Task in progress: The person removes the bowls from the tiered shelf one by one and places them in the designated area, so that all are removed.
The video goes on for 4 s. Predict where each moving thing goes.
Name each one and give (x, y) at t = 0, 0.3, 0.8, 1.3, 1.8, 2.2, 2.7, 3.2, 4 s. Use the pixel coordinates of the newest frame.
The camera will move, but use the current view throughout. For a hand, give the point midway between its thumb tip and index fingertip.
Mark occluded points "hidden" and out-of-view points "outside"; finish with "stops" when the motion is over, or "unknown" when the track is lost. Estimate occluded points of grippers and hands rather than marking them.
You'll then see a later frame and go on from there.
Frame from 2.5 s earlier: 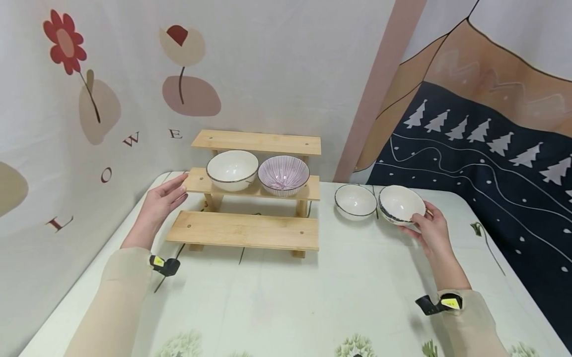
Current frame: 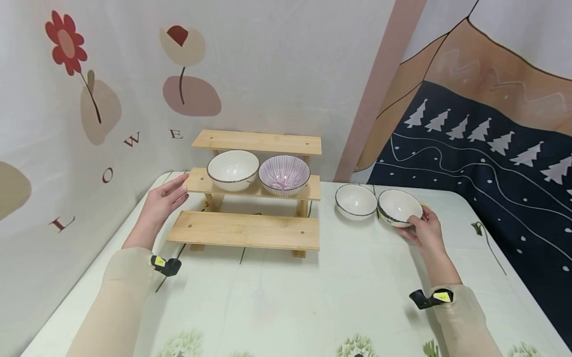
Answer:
right hand: (410, 213) (410, 213) (412, 212) (418, 210) (421, 204) (421, 200) (417, 199) (412, 196) (393, 192)

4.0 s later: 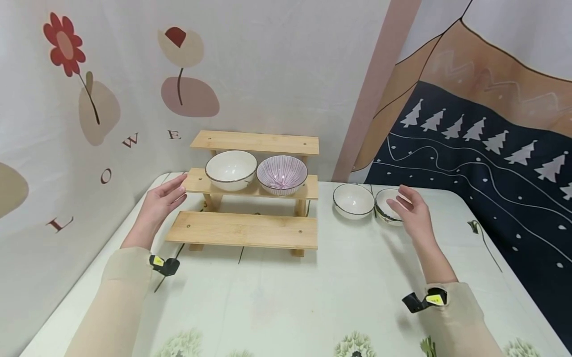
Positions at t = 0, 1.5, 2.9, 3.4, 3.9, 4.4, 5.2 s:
right hand: (390, 191) (358, 194) (326, 181) (312, 179) (301, 178) (294, 179) (286, 176)

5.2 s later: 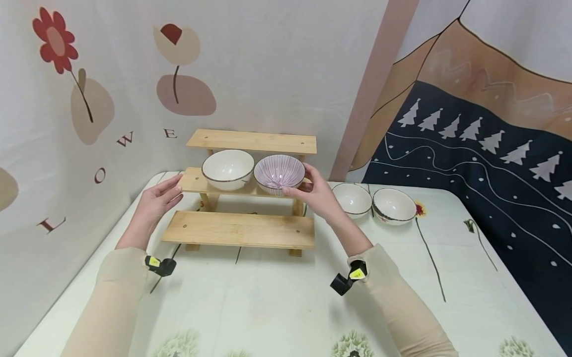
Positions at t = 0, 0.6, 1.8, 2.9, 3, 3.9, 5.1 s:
purple striped bowl: (279, 175) (279, 174) (286, 176) (306, 181) (308, 181) (321, 189) (338, 202)
right hand: (284, 176) (285, 173) (297, 173) (316, 178) (319, 179) (333, 186) (350, 198)

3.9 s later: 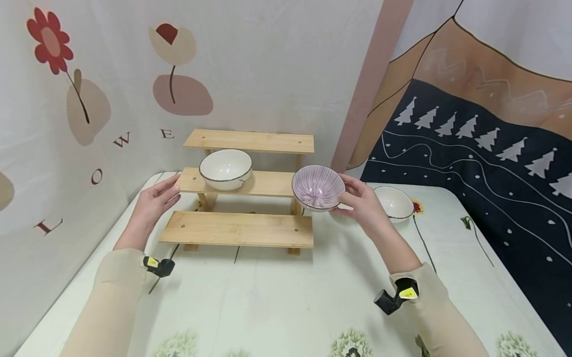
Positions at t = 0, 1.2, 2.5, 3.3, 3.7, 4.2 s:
purple striped bowl: (318, 187) (336, 201) (346, 220) (348, 229) stops
right hand: (331, 185) (348, 196) (358, 218) (358, 226) (360, 229) (361, 231)

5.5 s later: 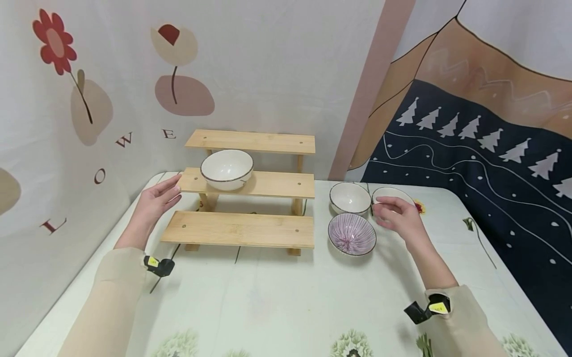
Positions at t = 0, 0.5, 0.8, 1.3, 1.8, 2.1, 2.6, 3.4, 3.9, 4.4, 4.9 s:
right hand: (370, 202) (354, 188) (338, 182) (308, 177) (276, 176) (261, 175) (246, 171) (236, 167) (232, 164) (238, 165) (249, 169)

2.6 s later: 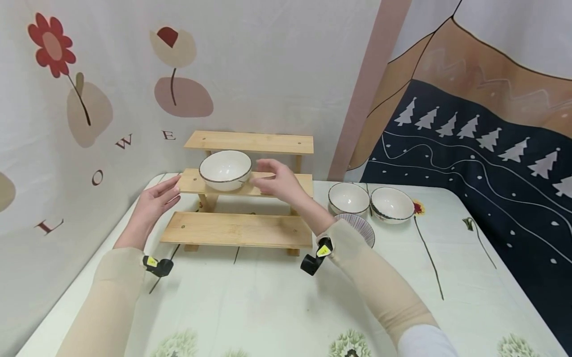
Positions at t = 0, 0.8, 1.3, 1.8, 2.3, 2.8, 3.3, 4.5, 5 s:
white bowl with brown rim: (225, 171) (225, 171) (225, 171) (225, 171) (236, 174) (263, 181) (305, 188) (389, 216) (399, 227)
right hand: (244, 171) (234, 168) (231, 164) (236, 165) (247, 169) (275, 174) (316, 181) (397, 211) (407, 223)

